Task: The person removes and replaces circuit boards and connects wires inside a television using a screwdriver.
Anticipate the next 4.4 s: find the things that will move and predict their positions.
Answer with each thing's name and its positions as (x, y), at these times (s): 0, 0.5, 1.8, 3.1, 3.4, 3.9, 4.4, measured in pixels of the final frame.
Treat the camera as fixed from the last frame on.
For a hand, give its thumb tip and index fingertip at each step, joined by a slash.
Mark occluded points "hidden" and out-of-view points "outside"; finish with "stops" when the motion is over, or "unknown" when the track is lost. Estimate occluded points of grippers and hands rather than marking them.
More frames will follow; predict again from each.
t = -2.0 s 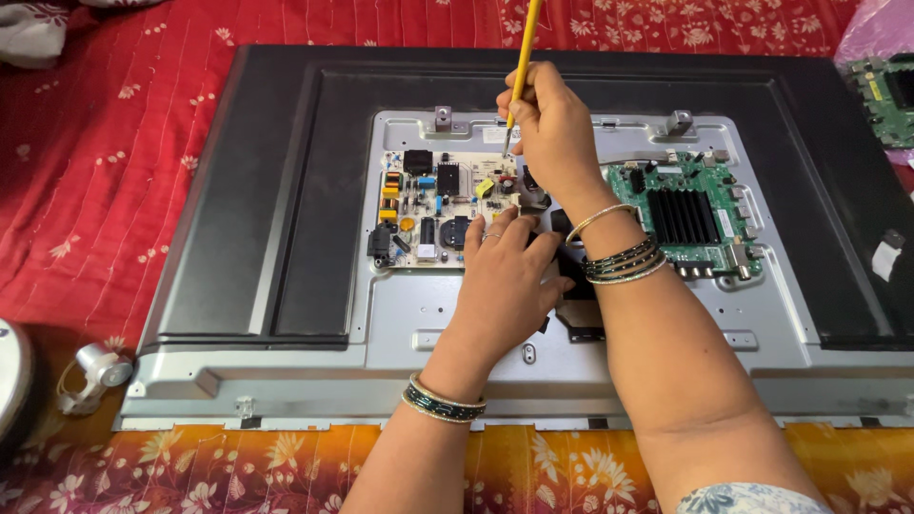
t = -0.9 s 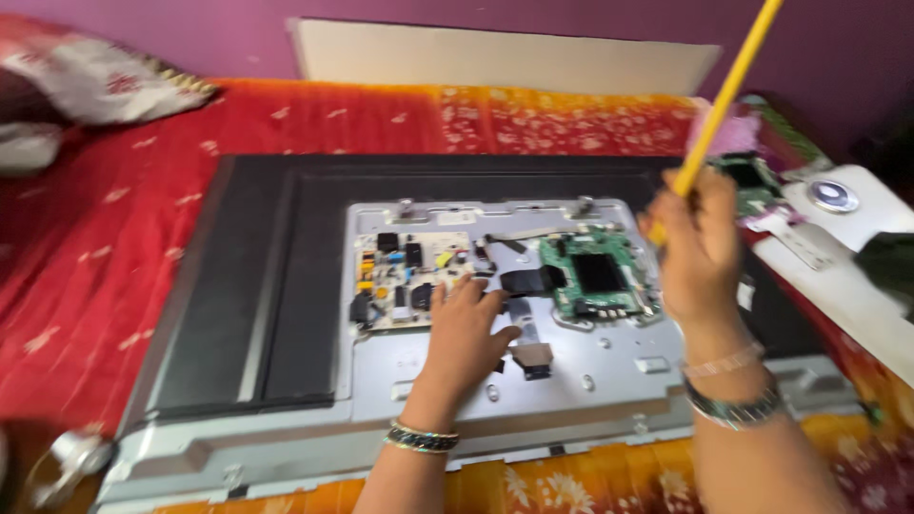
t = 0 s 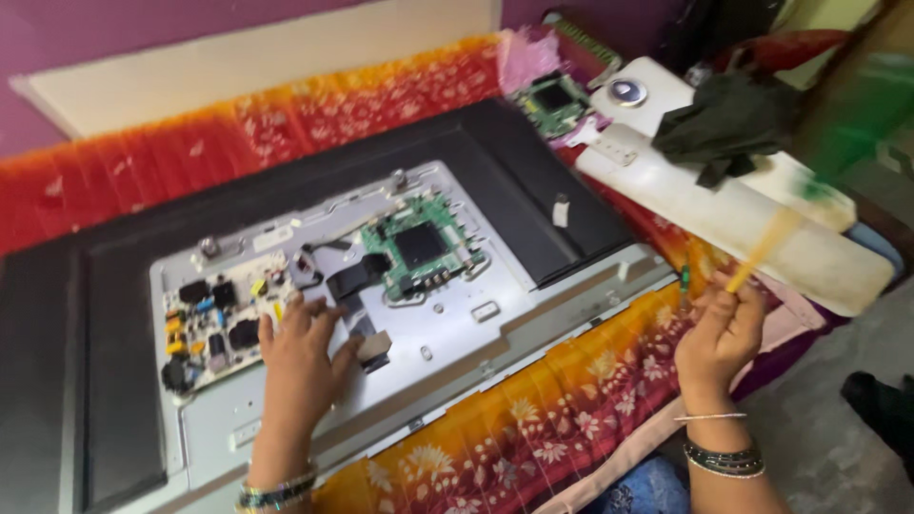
long yellow screwdriver with green handle: (771, 240) (657, 201) (651, 230) (656, 251) stops
small green pry tool with metal tips: (684, 278) (684, 278) (684, 278) (421, 239) (437, 228) (454, 211) (446, 210)
left hand: (360, 340)/(343, 312) (420, 309)/(392, 276) (432, 332)/(409, 295) (392, 313)/(366, 291) (394, 310)/(355, 280) (389, 307)/(347, 275) (371, 202)/(362, 201)
right hand: (722, 288)/(716, 280) (684, 275)/(694, 277) (674, 283)/(697, 277) (404, 246)/(413, 244) (419, 227)/(425, 229) (432, 211)/(433, 212) (424, 215)/(424, 215)

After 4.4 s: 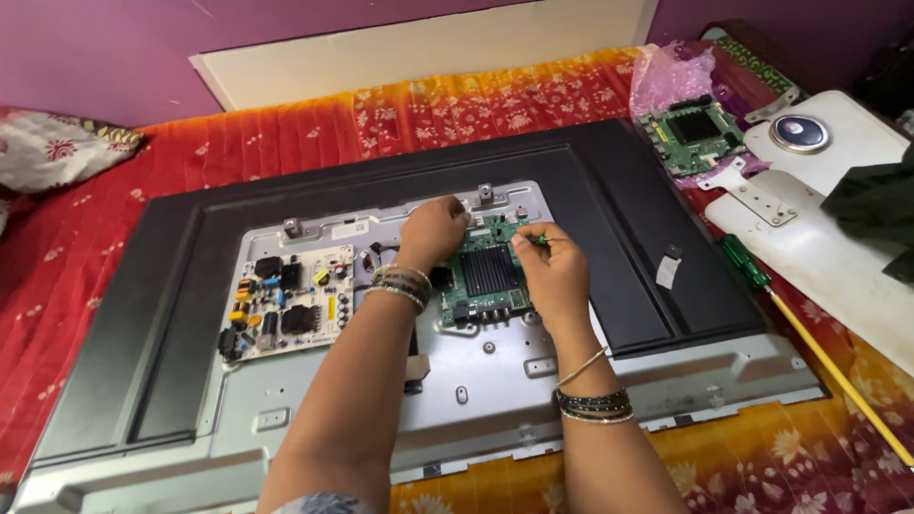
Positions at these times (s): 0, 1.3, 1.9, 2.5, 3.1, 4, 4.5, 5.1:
small green pry tool with metal tips: (540, 240) (620, 236) (583, 236) (527, 245) hidden hidden hidden (539, 178)
left hand: (468, 214)/(460, 212) (467, 209)/(460, 208) (479, 213)/(467, 219) (473, 221)/(470, 222) stops
right hand: (515, 239)/(516, 239) (624, 215)/(615, 215) (559, 227)/(559, 233) (509, 241)/(516, 237) (508, 220)/(501, 208) (497, 225)/(491, 221) (498, 226)/(487, 221) (515, 184)/(513, 175)

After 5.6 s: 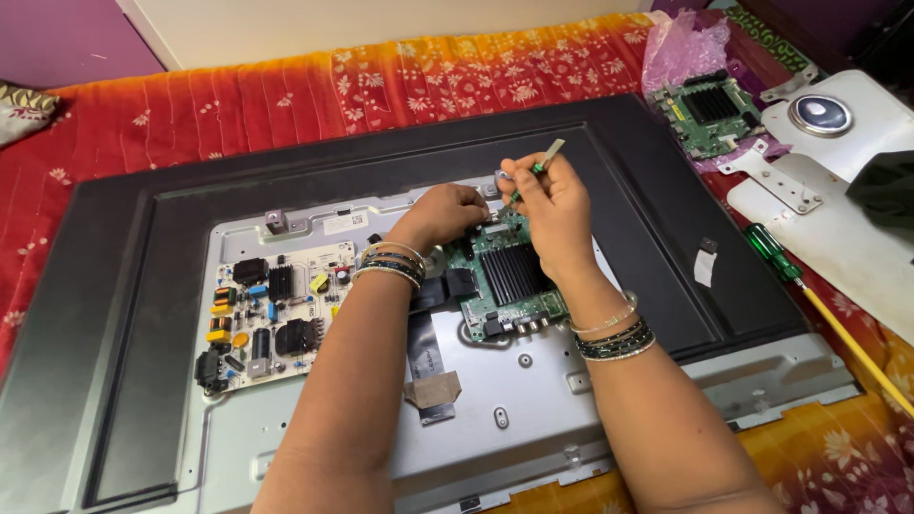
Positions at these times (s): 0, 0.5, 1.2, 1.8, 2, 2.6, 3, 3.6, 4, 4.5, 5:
small green pry tool with metal tips: (536, 170) (544, 181) (553, 184) (553, 182) (553, 180) (541, 187) (541, 188) (538, 189) (539, 187) (541, 188) (551, 176)
left hand: (481, 215)/(481, 216) (483, 214)/(479, 216) (488, 209)/(480, 214) (489, 204)/(474, 210) (493, 208)/(476, 220) (490, 207)/(479, 216) (482, 214)/(479, 217) (483, 227)/(474, 224) (480, 223)/(472, 221) (460, 217)/(449, 212) (484, 282)/(473, 254)
right hand: (520, 169)/(516, 166) (527, 178)/(536, 175) (538, 177)/(545, 181) (539, 177)/(545, 178) (538, 176)/(545, 178) (534, 177)/(537, 182) (535, 177)/(536, 181) (526, 181)/(529, 185) (527, 181)/(529, 185) (527, 181)/(533, 187) (539, 169)/(541, 171)

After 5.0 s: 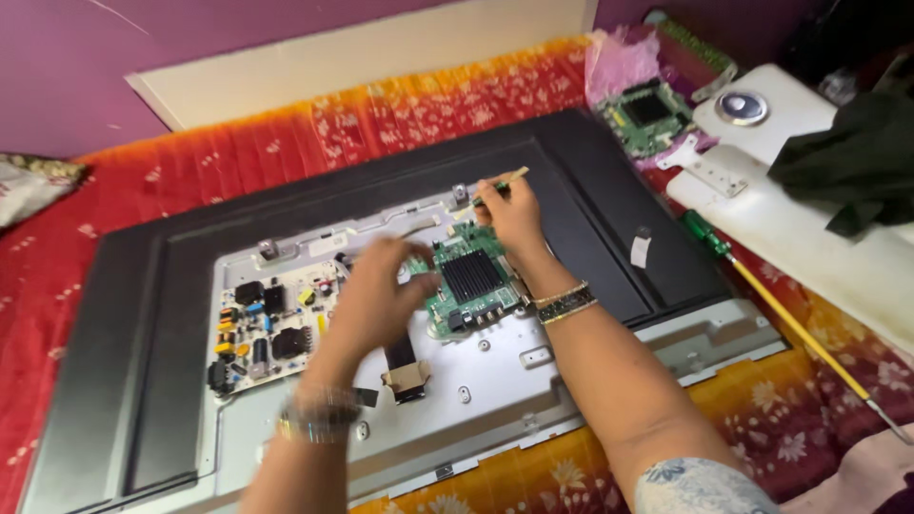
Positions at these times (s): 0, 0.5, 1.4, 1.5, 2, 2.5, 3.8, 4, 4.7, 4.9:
long yellow screwdriver with green handle: (778, 307) (778, 307) (792, 307) (792, 310) outside (719, 181) (633, 190) (591, 183) (545, 202) (526, 219)
small green pry tool with metal tips: (494, 188) (733, 306) (746, 428) stops
left hand: (434, 281)/(425, 258) (502, 349)/(494, 331) (498, 350)/(491, 334) (494, 350)/(487, 332) (476, 338)/(457, 314) (475, 342)/(460, 315) (545, 296)/(547, 284) (547, 295)/(545, 272) (543, 276)/(542, 234) (536, 268)/(537, 246)
right hand: (485, 183)/(487, 185) (707, 316)/(727, 292) (832, 363)/(857, 359) (826, 360)/(860, 351) outside/(904, 318) (603, 242)/(605, 246) (567, 256)/(576, 255) (548, 261)/(560, 252) (541, 276)/(548, 268) (536, 282)/(537, 264)

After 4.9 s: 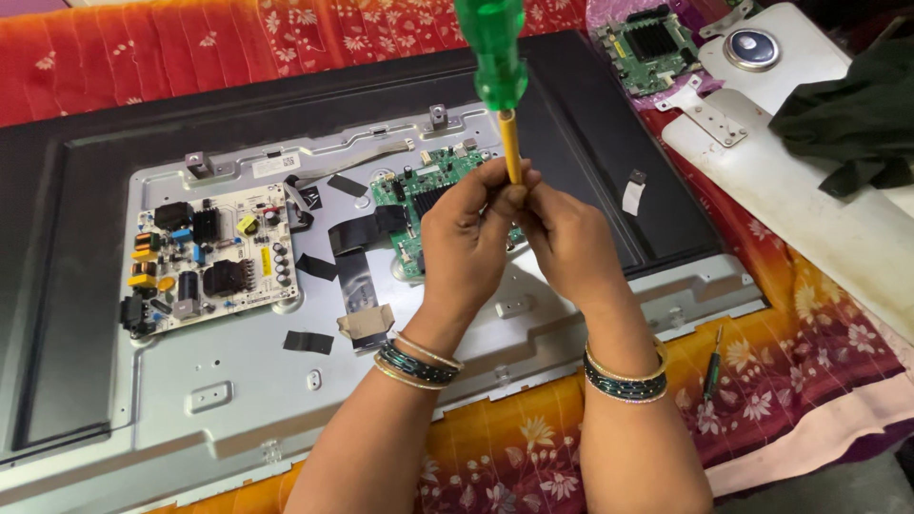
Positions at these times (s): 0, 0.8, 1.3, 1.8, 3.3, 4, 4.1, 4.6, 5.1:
long yellow screwdriver with green handle: (508, 138) (535, 153) (570, 166) (539, 162) (604, 103) (637, 113) (642, 114) (661, 147) (669, 142)
left hand: (519, 188)/(522, 163) (538, 201)/(538, 162) (540, 210)/(541, 182) (539, 206)/(535, 177) (515, 215)/(517, 183) (473, 288)/(464, 197) (465, 289)/(452, 196) (448, 225)/(400, 179) (416, 203)/(378, 163)
right hand: (516, 207)/(518, 187) (528, 216)/(528, 203) (531, 221)/(531, 192) (529, 221)/(526, 205) (539, 193)/(537, 176) (529, 199)/(545, 182) (529, 197)/(546, 182) (535, 207)/(547, 192) (539, 204)/(551, 190)

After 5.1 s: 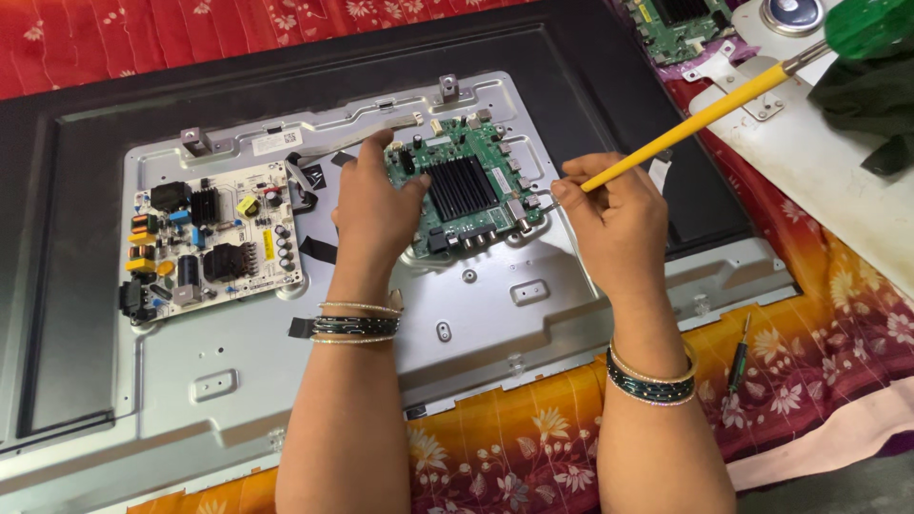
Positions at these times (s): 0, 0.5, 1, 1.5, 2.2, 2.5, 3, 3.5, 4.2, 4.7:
long yellow screwdriver with green handle: (707, 116) (706, 120) (702, 87) (726, 93) (685, 79) (685, 81) (640, 76) (617, 74) (602, 76) (638, 89)
left hand: (426, 180)/(387, 136) (428, 174)/(401, 132) (470, 171)/(464, 141) (510, 196)/(524, 172) (496, 219)/(511, 218) (494, 221)/(514, 217) stops
right hand: (558, 182)/(572, 168) (558, 183)/(573, 169) (556, 179)/(576, 156) (567, 170)/(598, 124) (557, 173)/(581, 137) (560, 174)/(584, 137) (547, 167)/(566, 148) (548, 171)/(551, 159) (541, 174)/(554, 161) (550, 169)/(571, 145)

